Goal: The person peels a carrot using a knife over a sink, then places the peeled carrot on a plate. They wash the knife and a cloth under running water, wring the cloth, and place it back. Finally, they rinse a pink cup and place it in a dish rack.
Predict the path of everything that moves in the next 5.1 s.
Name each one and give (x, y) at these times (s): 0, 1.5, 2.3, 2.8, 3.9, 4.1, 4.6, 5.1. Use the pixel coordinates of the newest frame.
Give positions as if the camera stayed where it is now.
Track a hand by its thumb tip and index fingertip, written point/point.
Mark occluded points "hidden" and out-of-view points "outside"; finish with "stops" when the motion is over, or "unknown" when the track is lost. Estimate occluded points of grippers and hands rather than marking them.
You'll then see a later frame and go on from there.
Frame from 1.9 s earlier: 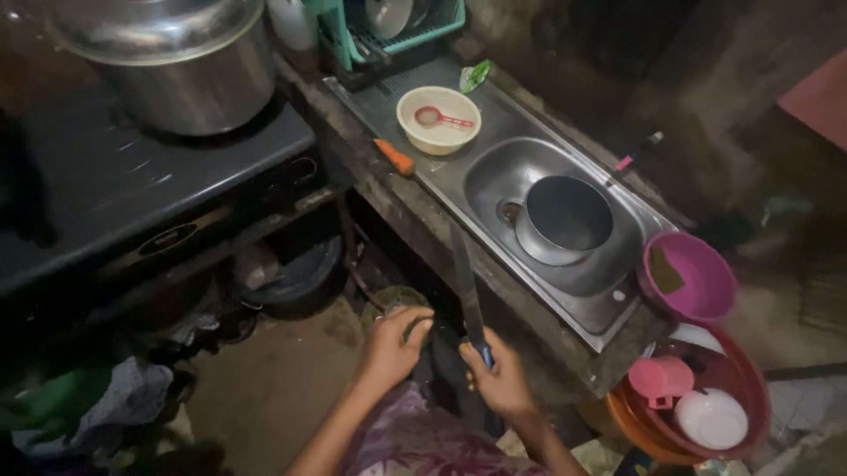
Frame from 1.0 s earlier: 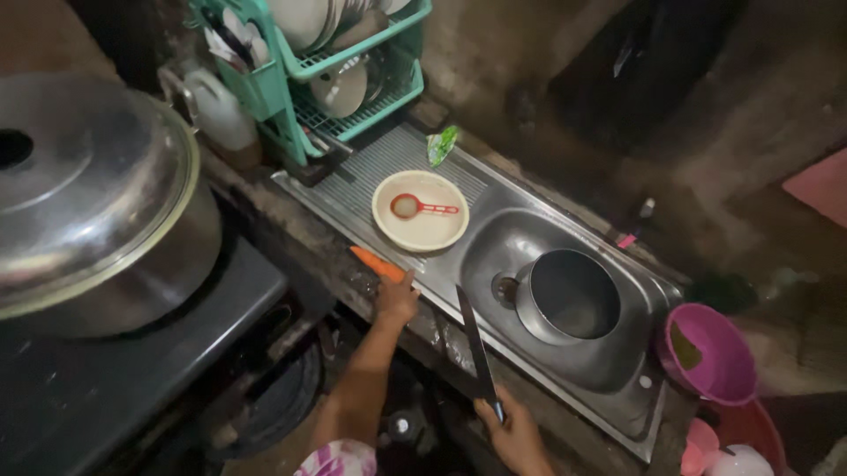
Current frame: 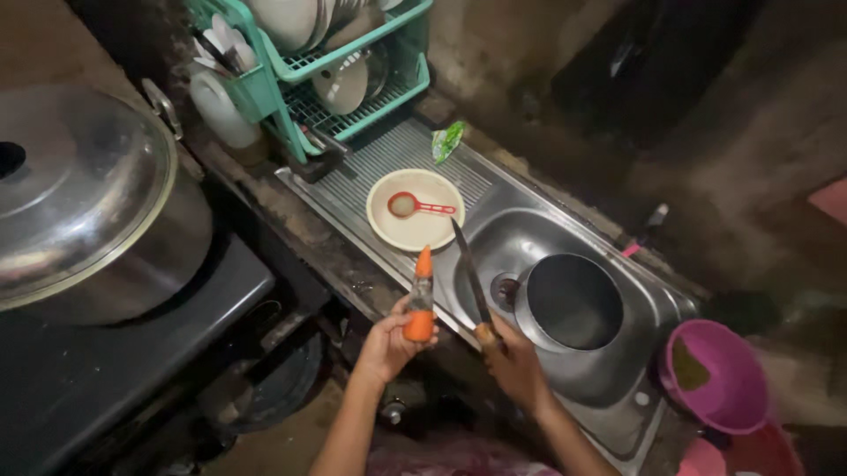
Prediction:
kitchen knife with blue handle: (475, 284) (496, 299) (493, 273) (553, 266) (550, 273) (539, 280) (531, 276) (512, 291)
large carrot: (421, 296) (495, 284) (501, 280) (496, 294) (508, 281) (502, 285) (507, 278) (501, 290)
left hand: (407, 316)/(417, 293) (498, 330)/(495, 295) (507, 324)/(489, 287) (506, 317)/(491, 290) (509, 301)/(499, 277) (510, 307)/(508, 284) (499, 298)/(495, 276) (502, 304)/(500, 286)
right hand: (481, 333)/(475, 318) (517, 329)/(537, 277) (529, 308)/(542, 258) (568, 295)/(562, 303) (556, 288)/(547, 299) (549, 301)/(544, 314) (538, 298)/(530, 308) (521, 308)/(521, 324)

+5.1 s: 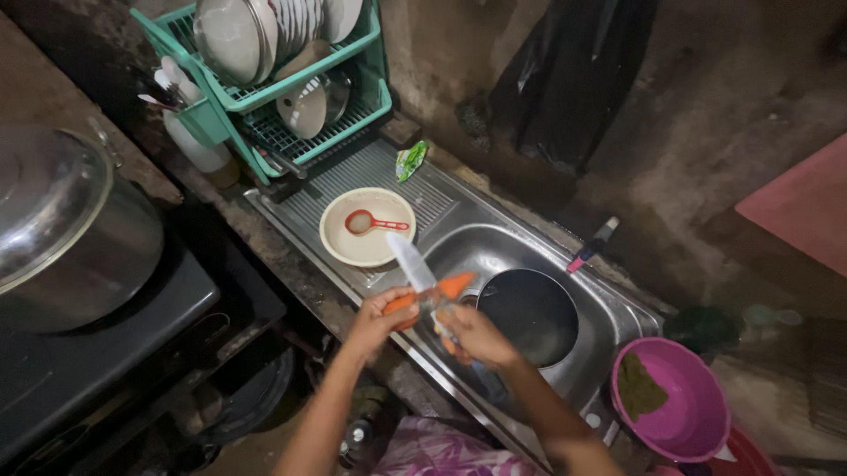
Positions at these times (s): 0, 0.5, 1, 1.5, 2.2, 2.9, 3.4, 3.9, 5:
kitchen knife with blue handle: (431, 297) (437, 271) (445, 287) (443, 282) (446, 284) (438, 285) (461, 267) (409, 302) (414, 284)
large carrot: (426, 297) (426, 280) (441, 282) (445, 284) (448, 279) (437, 278) (414, 280) (401, 281) (414, 289)
left hand: (419, 309)/(423, 293) (426, 298)/(408, 276) (433, 297)/(431, 278) (435, 292)/(439, 280) (427, 281)/(436, 281) (424, 293)/(425, 274) (397, 292)/(402, 282) (394, 286)/(405, 280) (397, 288)/(419, 292)
right hand: (439, 314)/(440, 330) (449, 299)/(452, 299) (454, 286)/(447, 318) (441, 296)/(445, 322) (444, 300)/(443, 292) (449, 311)/(458, 276) (471, 285)/(460, 268) (429, 330)/(426, 301) (431, 308)/(430, 275)

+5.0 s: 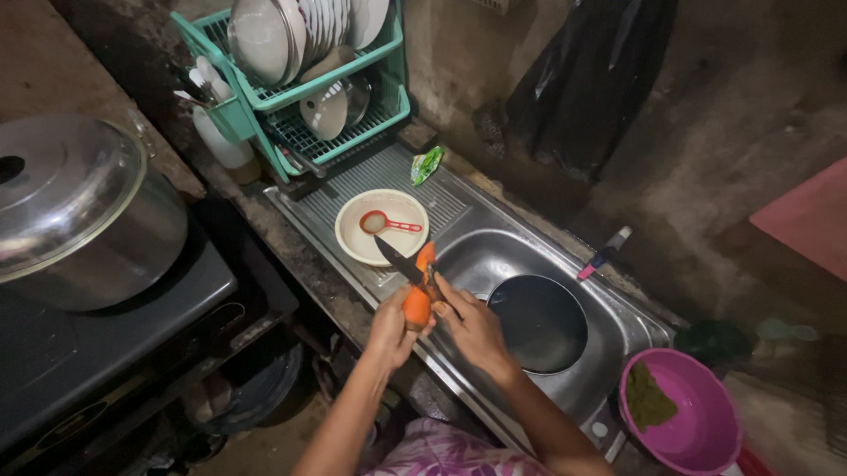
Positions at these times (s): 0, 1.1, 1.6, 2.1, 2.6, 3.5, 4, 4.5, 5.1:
kitchen knife with blue handle: (421, 280) (420, 300) (413, 300) (425, 274) (466, 285) (411, 294) (429, 268) (469, 288) (401, 303)
large carrot: (421, 286) (415, 287) (419, 288) (422, 298) (422, 301) (418, 290) (422, 304) (411, 287) (419, 272)
left hand: (404, 284)/(425, 289) (405, 286)/(419, 291) (409, 289)/(424, 293) (412, 288)/(431, 301) (410, 295)/(431, 297) (407, 290)/(422, 290) (414, 293)/(431, 299) (398, 278)/(420, 279) (404, 275)/(417, 273)
right hand: (437, 304)/(438, 272) (439, 324)/(438, 296) (431, 323)/(431, 285) (443, 297)/(440, 265) (475, 272)/(454, 275) (435, 319)/(436, 278) (443, 291)/(443, 270) (473, 280)/(466, 286) (426, 328)/(427, 290)

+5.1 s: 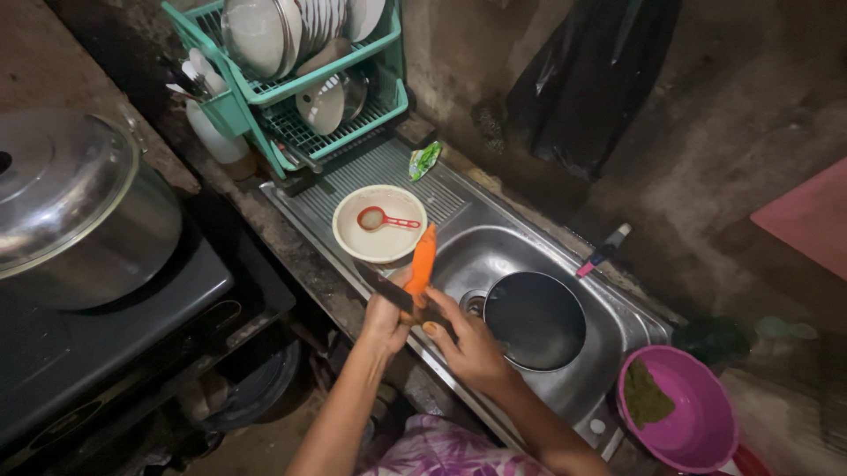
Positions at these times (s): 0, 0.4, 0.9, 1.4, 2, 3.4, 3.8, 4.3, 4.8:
kitchen knife with blue handle: (404, 300) (432, 283) (486, 291) (456, 308) (430, 303) (408, 305) hidden hidden hidden
large carrot: (421, 268) (420, 278) (419, 294) (427, 307) (367, 299) (361, 306) (342, 316) (241, 395) outside
left hand: (405, 272)/(418, 270) (408, 272)/(428, 269) (417, 293)/(428, 282) (426, 326)/(432, 308) (354, 299)/(369, 287) (356, 305)/(352, 296) (342, 318)/(331, 314) (212, 405)/(206, 406) outside
right hand: (429, 326)/(429, 287) (448, 298)/(432, 293) (490, 275)/(470, 278) (464, 291)/(453, 287) (440, 324)/(443, 308) (394, 313)/(400, 286) (364, 320)/(350, 305) (262, 394)/(248, 392) outside

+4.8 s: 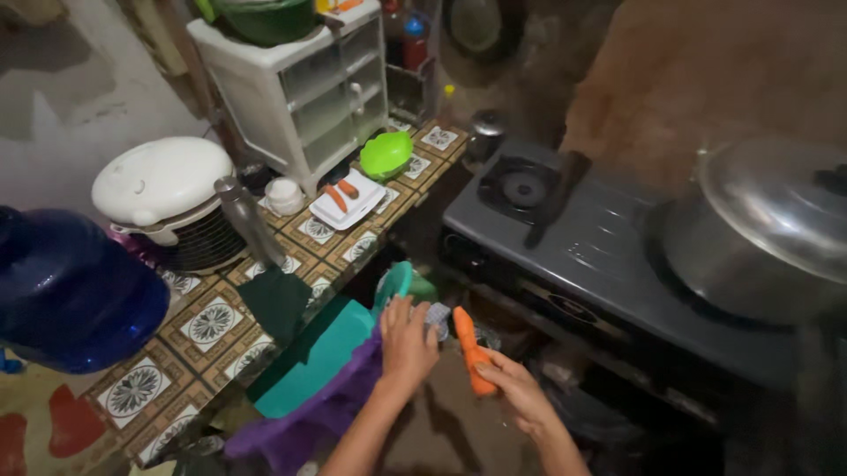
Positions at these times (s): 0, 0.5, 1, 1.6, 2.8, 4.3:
large carrot: (472, 352) (409, 275) (406, 218) (382, 206) (383, 195) (383, 195)
dark green cloth: (277, 303) (277, 303) (277, 303) (277, 303) (296, 294) (547, 336)
teal plastic chair: (331, 354) (338, 351) (347, 366) stops
purple towel: (324, 413) (320, 401) (365, 387) stops
left hand: (434, 330)/(426, 304) (408, 328)/(394, 305) (390, 272)/(374, 259) (380, 255)/(361, 236) (316, 325)/(300, 313) (535, 326)/(539, 316)
right hand: (479, 365)/(469, 350) (424, 284)/(418, 280) (415, 222)/(406, 218) (390, 211)/(389, 213) (381, 258)/(382, 249) (576, 350)/(568, 335)

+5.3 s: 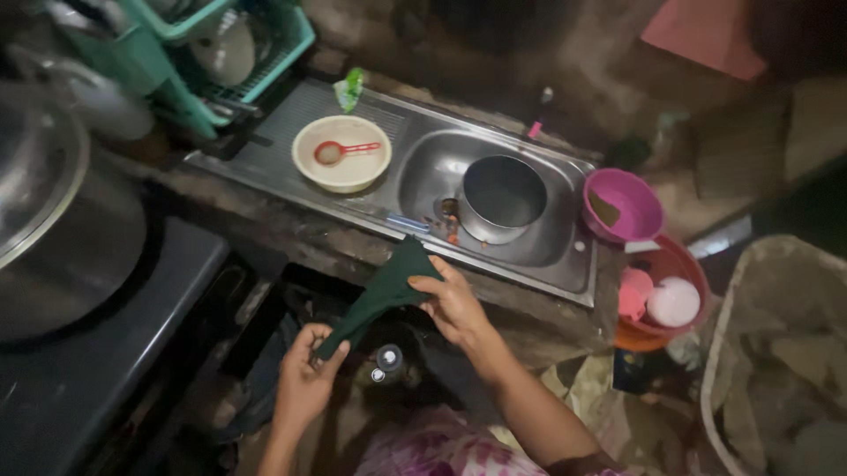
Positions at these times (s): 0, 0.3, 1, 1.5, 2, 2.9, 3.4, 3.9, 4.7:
dark green cloth: (386, 291) (400, 291) (408, 151) (387, 186) stops
carrot peels: (446, 223) (446, 223) (446, 223) (446, 223) (446, 223) (426, 222) (427, 225) (437, 231) (442, 236)
left hand: (346, 344)/(335, 344) (372, 305)/(356, 308) (377, 160)/(368, 153) (378, 228)/(384, 210) (427, 230)/(427, 211) (427, 221)/(432, 205) stops
right hand: (415, 282)/(411, 261) (432, 254)/(430, 245) (466, 148)/(453, 151) (447, 230)/(450, 234) (440, 236)/(455, 240) (418, 223)/(437, 213) (420, 238)/(420, 232) (439, 240)/(446, 252) (443, 246)/(446, 254)

